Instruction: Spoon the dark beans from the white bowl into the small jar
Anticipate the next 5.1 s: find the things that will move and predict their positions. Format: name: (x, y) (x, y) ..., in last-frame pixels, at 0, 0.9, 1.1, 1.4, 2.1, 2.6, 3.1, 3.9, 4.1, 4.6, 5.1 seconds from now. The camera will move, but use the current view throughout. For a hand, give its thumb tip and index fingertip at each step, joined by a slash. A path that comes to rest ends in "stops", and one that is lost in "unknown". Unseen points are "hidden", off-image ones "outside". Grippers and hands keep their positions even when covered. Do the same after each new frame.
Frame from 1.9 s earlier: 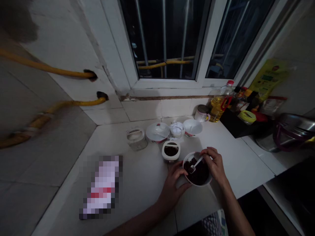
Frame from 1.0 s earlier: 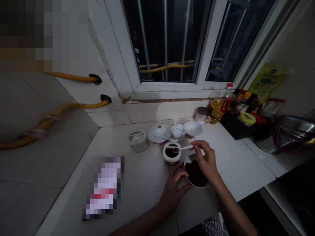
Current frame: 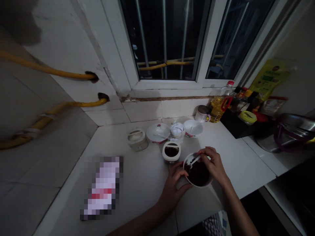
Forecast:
small white plastic spoon: (195, 161) (198, 159) (195, 153) (180, 150) (193, 165) (197, 160) (199, 159) (199, 159) (198, 157) (179, 150) (197, 160)
right hand: (201, 154)/(197, 156) (207, 151)/(205, 152) (204, 146)/(202, 147) (190, 149)/(183, 149) (198, 157)/(193, 160) (205, 151)/(203, 154) (206, 151)/(204, 152) (206, 151)/(204, 152) (205, 149)/(204, 151) (189, 152)/(180, 152) (202, 154)/(197, 155)

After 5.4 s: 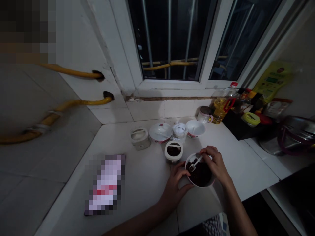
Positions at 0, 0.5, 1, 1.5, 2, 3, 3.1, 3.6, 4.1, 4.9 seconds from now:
small white plastic spoon: (196, 163) (199, 161) (184, 147) (201, 152) (195, 162) (196, 165) (197, 164) (200, 158) (183, 149) (195, 162)
right hand: (203, 154)/(199, 156) (206, 152)/(204, 154) (194, 146)/(189, 146) (211, 147)/(206, 147) (202, 155)/(197, 157) (202, 157)/(198, 160) (204, 154)/(201, 158) (208, 150)/(205, 153) (192, 149)/(184, 150) (201, 156)/(196, 157)

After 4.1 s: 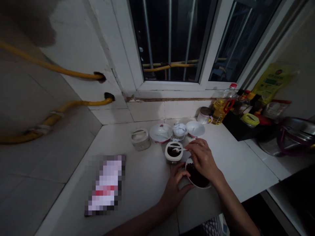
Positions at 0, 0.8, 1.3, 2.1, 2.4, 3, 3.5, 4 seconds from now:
small white plastic spoon: (183, 149) (195, 162) (198, 159) (198, 154) (186, 147) (204, 158) (197, 161) (200, 161)
right hand: (192, 150)/(184, 150) (201, 156)/(196, 157) (205, 150)/(203, 153) (206, 147)/(203, 148) (196, 146)/(191, 146) (211, 154)/(206, 154) (205, 153)/(202, 156) (207, 153)/(205, 155)

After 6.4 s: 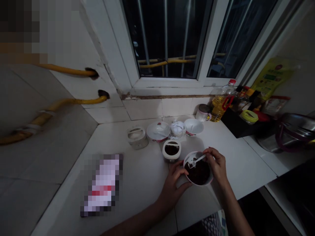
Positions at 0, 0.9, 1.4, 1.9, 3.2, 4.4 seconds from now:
small white plastic spoon: hidden (194, 151) (196, 161) (198, 160) (193, 144) (195, 165)

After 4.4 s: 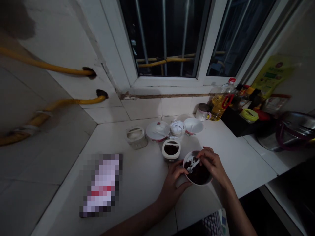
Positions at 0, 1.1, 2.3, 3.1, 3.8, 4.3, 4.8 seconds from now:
small white plastic spoon: (194, 165) (185, 146) (196, 159) (183, 146) (196, 159) (198, 159) (199, 157)
right hand: (200, 156)/(197, 159) (197, 142)/(193, 141) (204, 150)/(201, 153) (195, 144)/(190, 143) (202, 154)/(197, 155) (206, 151)/(203, 153) (206, 150)/(204, 151)

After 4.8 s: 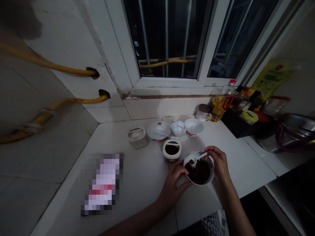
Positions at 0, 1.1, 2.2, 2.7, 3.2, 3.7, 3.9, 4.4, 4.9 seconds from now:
small white plastic spoon: (199, 157) (202, 158) (199, 159) (183, 148) (199, 153) (196, 159) (197, 159) (197, 153) (182, 148)
right hand: (207, 150)/(205, 151) (209, 153)/(204, 154) (207, 152)/(204, 152) (192, 147)/(186, 146) (206, 150)/(200, 150) (203, 151)/(199, 153) (205, 150)/(202, 151) (206, 146)/(203, 146) (191, 150)/(185, 147)

